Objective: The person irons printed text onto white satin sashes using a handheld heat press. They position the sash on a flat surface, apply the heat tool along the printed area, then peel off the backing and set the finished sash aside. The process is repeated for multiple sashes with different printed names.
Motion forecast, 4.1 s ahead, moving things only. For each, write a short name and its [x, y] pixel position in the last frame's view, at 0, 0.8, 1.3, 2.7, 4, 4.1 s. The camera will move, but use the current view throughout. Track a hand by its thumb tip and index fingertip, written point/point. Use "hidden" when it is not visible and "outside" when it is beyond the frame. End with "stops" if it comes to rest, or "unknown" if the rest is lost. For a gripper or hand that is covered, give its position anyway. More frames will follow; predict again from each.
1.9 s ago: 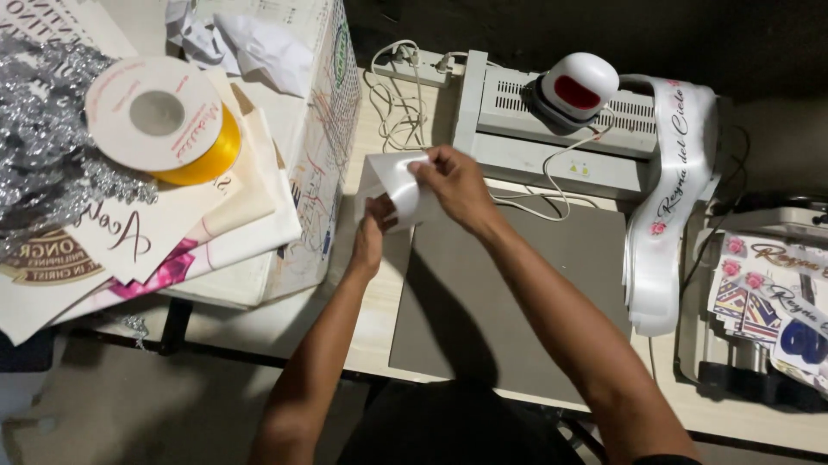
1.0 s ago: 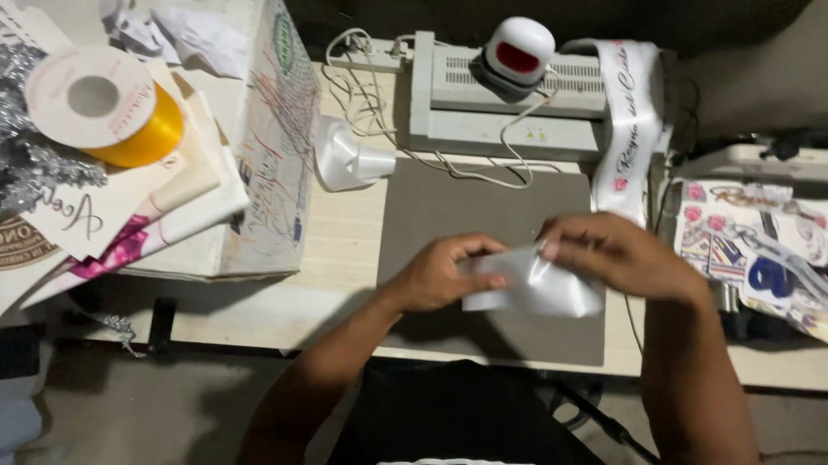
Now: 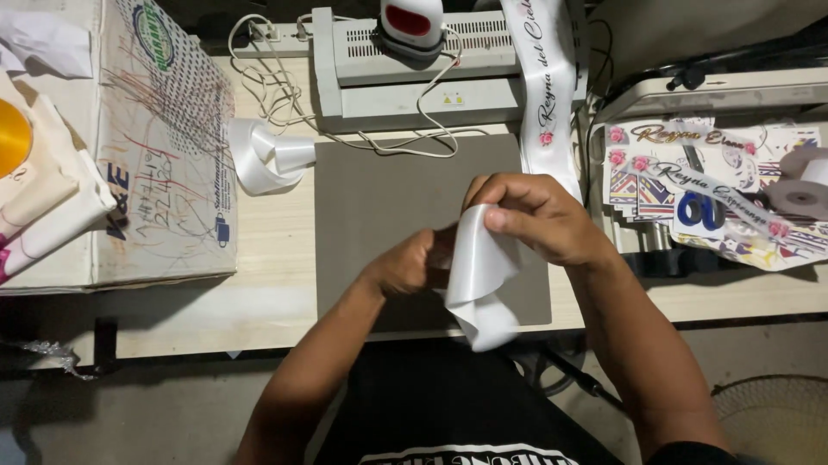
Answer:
white satin ribbon strip: [481, 274] [478, 196] [455, 216] [455, 201] [463, 195] [463, 194]
left hand: [467, 285]/[483, 248] [382, 193]/[382, 205] [369, 190]/[373, 192] [370, 190]/[359, 176] [366, 194]/[367, 195] [366, 194]/[367, 195]
right hand: [492, 221]/[481, 227] [573, 181]/[594, 181] [550, 217]/[576, 225] [541, 200]/[540, 199] [562, 172]/[560, 172] [562, 171]/[559, 172]

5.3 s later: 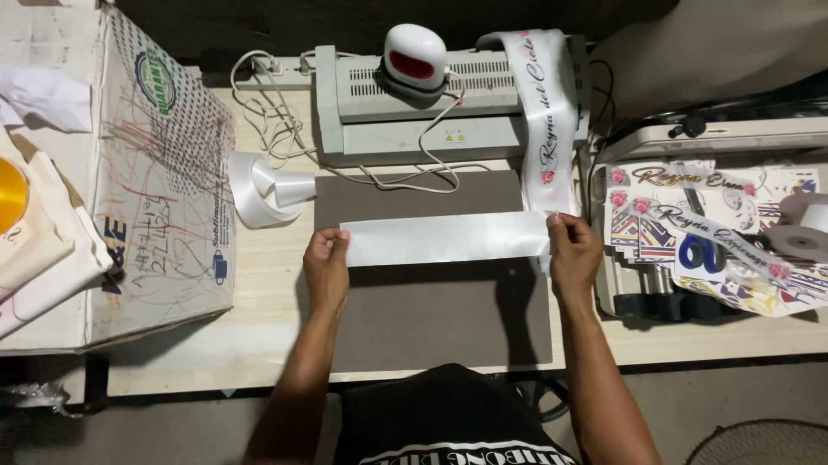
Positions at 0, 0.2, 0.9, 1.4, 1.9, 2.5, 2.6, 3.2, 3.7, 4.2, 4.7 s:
white satin ribbon strip: [446, 239] [446, 237] [451, 242] [450, 243] [453, 259] [462, 246] [463, 249] [469, 250] [484, 256] [465, 269] [420, 290]
left hand: [346, 233]/[346, 234] [343, 229]/[342, 231] [343, 232]/[343, 231] [345, 232]/[344, 231] [407, 244]/[389, 214] [469, 241]/[462, 237] [472, 239]/[468, 233] [459, 233]/[461, 230] [479, 275]/[465, 241] [347, 297]/[341, 295] [266, 300]/[259, 289]
right hand: [553, 218]/[551, 219] [556, 218]/[554, 216] [560, 227]/[553, 226] [562, 224]/[554, 222] [510, 232]/[504, 228] [482, 243]/[480, 242] [479, 246]/[478, 244] [517, 248]/[493, 253] [521, 244]/[502, 239] [629, 234]/[618, 220] [592, 282]/[599, 279]

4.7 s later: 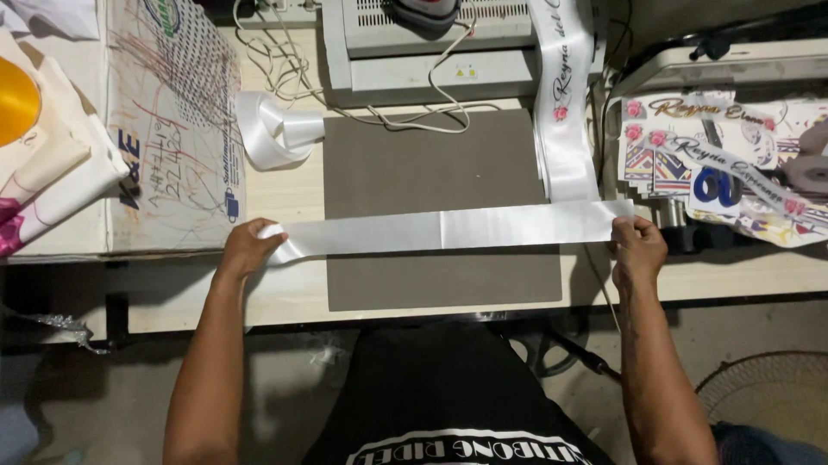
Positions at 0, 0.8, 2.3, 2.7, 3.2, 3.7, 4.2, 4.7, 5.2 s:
"Reyna Esperanza" transfer film strip: [724, 164] [724, 164] [724, 164] [724, 164] [729, 181] [732, 194] [680, 183] [522, 206] [445, 232]
left hand: [287, 237]/[280, 228] [290, 240]/[278, 229] [286, 238]/[275, 228] [285, 236]/[273, 228] [348, 218]/[342, 209] [462, 232]/[462, 223] [587, 215]/[594, 182] [543, 173]/[558, 175] [368, 218]/[378, 215]
right hand: [618, 219]/[626, 217] [599, 233]/[607, 237] [596, 231]/[605, 236] [599, 232]/[620, 221] [659, 171]/[671, 165] [666, 156]/[677, 162] [655, 179]/[659, 185] [563, 226]/[573, 204] [528, 231]/[532, 235]

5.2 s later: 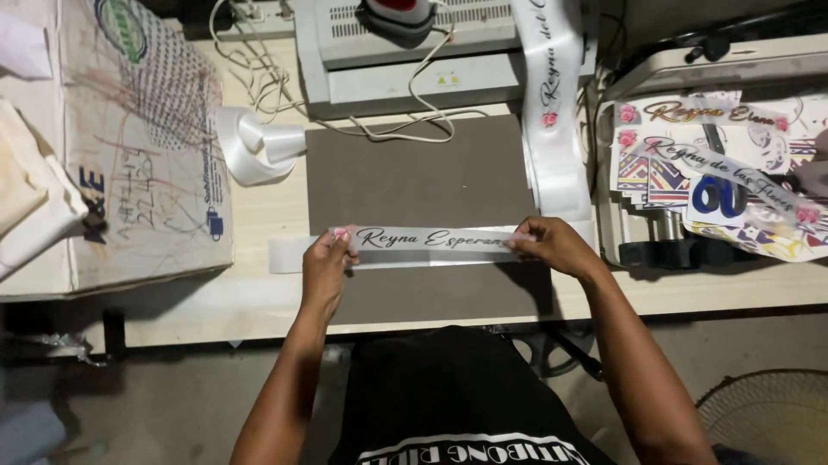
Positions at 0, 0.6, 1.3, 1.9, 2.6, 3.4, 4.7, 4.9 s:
left hand: [347, 233]/[358, 229] [351, 249]/[347, 254] [355, 252]/[344, 259] [355, 253]/[342, 259] [350, 254]/[340, 258] stops
right hand: [511, 243]/[516, 246] [507, 240]/[519, 247] [503, 245]/[518, 248] [514, 245]/[529, 235] stops

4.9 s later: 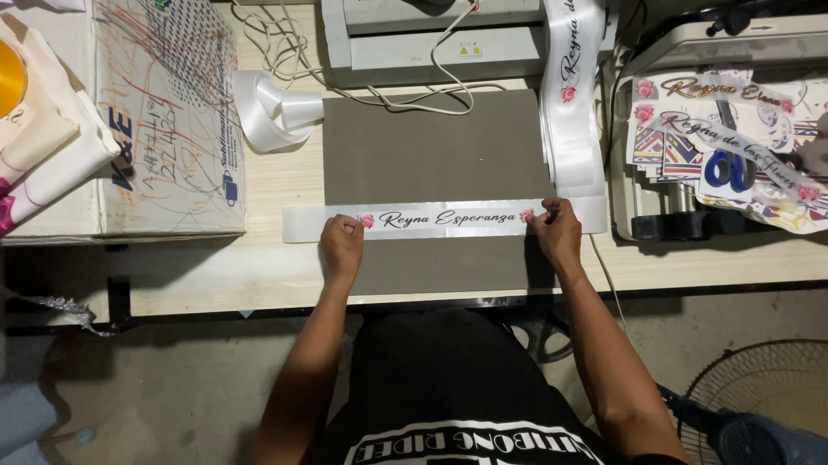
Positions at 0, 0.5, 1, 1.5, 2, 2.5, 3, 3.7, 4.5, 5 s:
right hand: [527, 217]/[547, 205] [527, 217]/[546, 205] [527, 217]/[546, 205] [528, 217]/[545, 205] [527, 217]/[546, 206] [527, 217]/[545, 205] [528, 217]/[546, 205] [527, 215]/[534, 209] [528, 213]/[533, 210] [480, 52]/[490, 28]

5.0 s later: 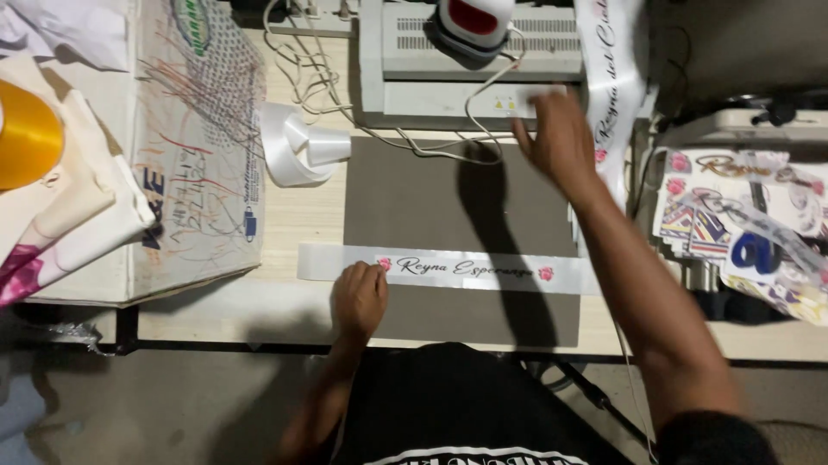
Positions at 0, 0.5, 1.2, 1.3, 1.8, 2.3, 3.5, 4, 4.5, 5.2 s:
white and red mini heat press: [475, 17] [486, 128] [498, 254] [491, 261] [479, 264] [474, 265] [418, 266] [393, 266] [387, 268] [455, 264]
left hand: [382, 275]/[378, 271] [389, 282]/[389, 270] [390, 287]/[390, 269] [389, 287]/[389, 269] [388, 291]/[385, 269] [389, 292]/[383, 269] [380, 290]/[367, 268] stops

